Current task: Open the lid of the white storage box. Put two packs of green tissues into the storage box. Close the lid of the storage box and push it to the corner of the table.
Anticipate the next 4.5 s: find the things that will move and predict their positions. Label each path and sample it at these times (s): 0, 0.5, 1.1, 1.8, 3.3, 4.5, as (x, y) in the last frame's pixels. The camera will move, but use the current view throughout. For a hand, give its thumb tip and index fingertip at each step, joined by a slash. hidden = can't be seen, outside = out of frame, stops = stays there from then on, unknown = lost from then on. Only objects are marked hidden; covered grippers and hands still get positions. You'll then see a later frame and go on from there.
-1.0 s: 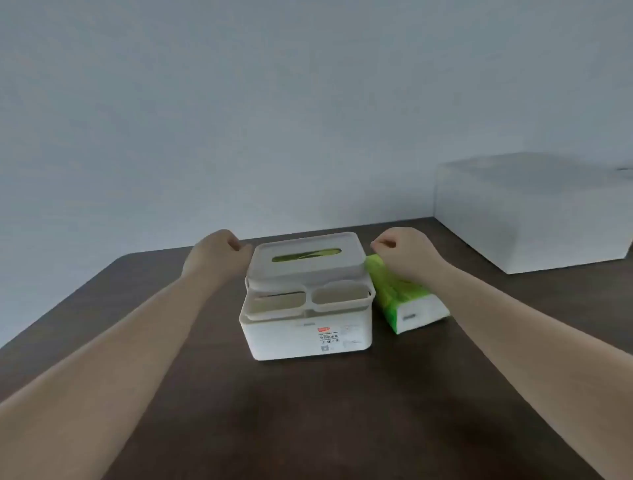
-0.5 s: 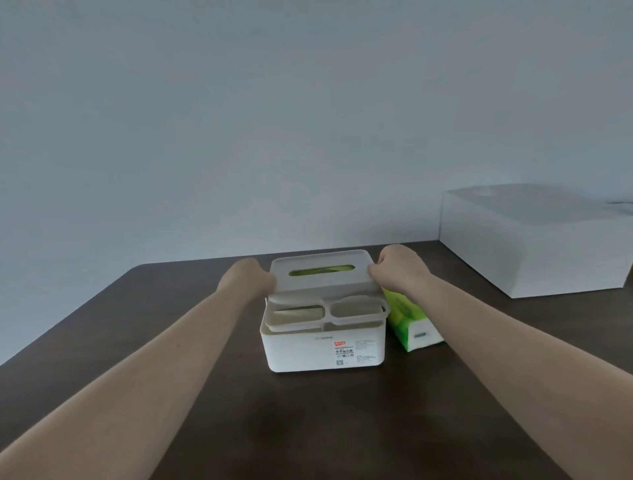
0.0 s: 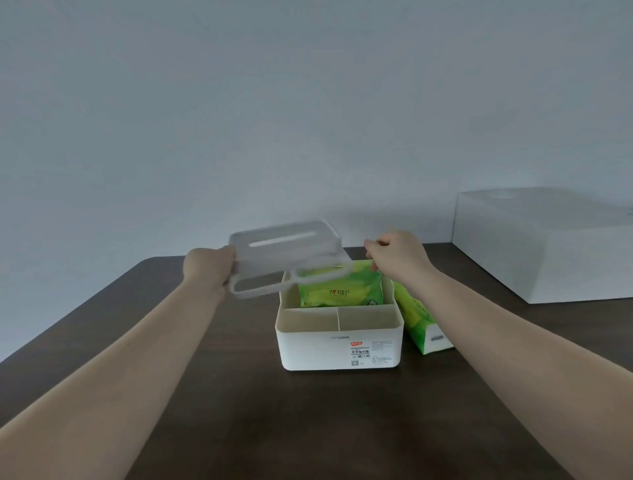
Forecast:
white slotted box lid: (288, 255) (234, 286) (241, 310) (227, 307) (245, 307) (223, 288)
green tissue pack: (341, 287) (341, 287) (341, 287) (335, 279) (297, 256) (297, 256)
green tissue pack: (422, 319) (422, 319) (422, 319) (426, 301) (322, 289) (333, 297)
left hand: (230, 255)/(226, 261) (189, 316)/(189, 310) (197, 326)/(199, 331) (300, 269)/(301, 273) (237, 295)/(238, 294) (210, 292)/(209, 280)
right hand: (370, 240)/(375, 258) (388, 256)/(390, 266) (405, 269)/(405, 278) (413, 299)/(417, 268) (334, 302)/(318, 284) (356, 260)/(349, 258)

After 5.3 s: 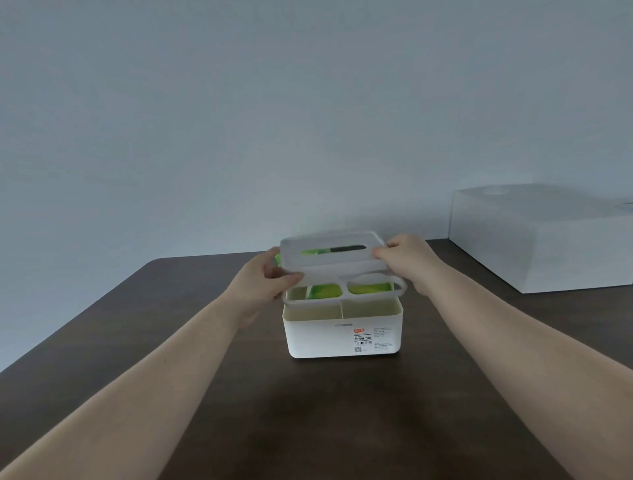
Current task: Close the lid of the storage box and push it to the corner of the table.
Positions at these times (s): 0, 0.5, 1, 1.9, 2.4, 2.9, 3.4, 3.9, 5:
white storage box: (343, 318) (343, 318) (343, 318) (343, 318) (343, 318) (342, 319) (355, 309) (407, 267) (432, 242)
white slotted box lid: (338, 265) (336, 279) (337, 280) (339, 283) (340, 284) (340, 284) (355, 275) (405, 239) (429, 219)
green tissue pack: (344, 286) (344, 286) (344, 286) (344, 286) (344, 286) (344, 280) (373, 271) (421, 220) (431, 208)
left hand: (302, 276)/(301, 253) (285, 269)/(294, 275) (283, 266)/(290, 283) (284, 276)/(290, 289) (291, 271)/(295, 257) (320, 295)/(310, 311) (304, 301)/(304, 306) (368, 261)/(371, 267) (404, 262)/(404, 262)
right hand: (375, 253)/(377, 265) (383, 270)/(395, 270) (392, 268)/(396, 271) (391, 269)/(388, 275) (391, 271)/(387, 277) (368, 299)/(380, 308) (416, 309)/(409, 308) (457, 259)/(453, 264) (474, 243)/(469, 245)

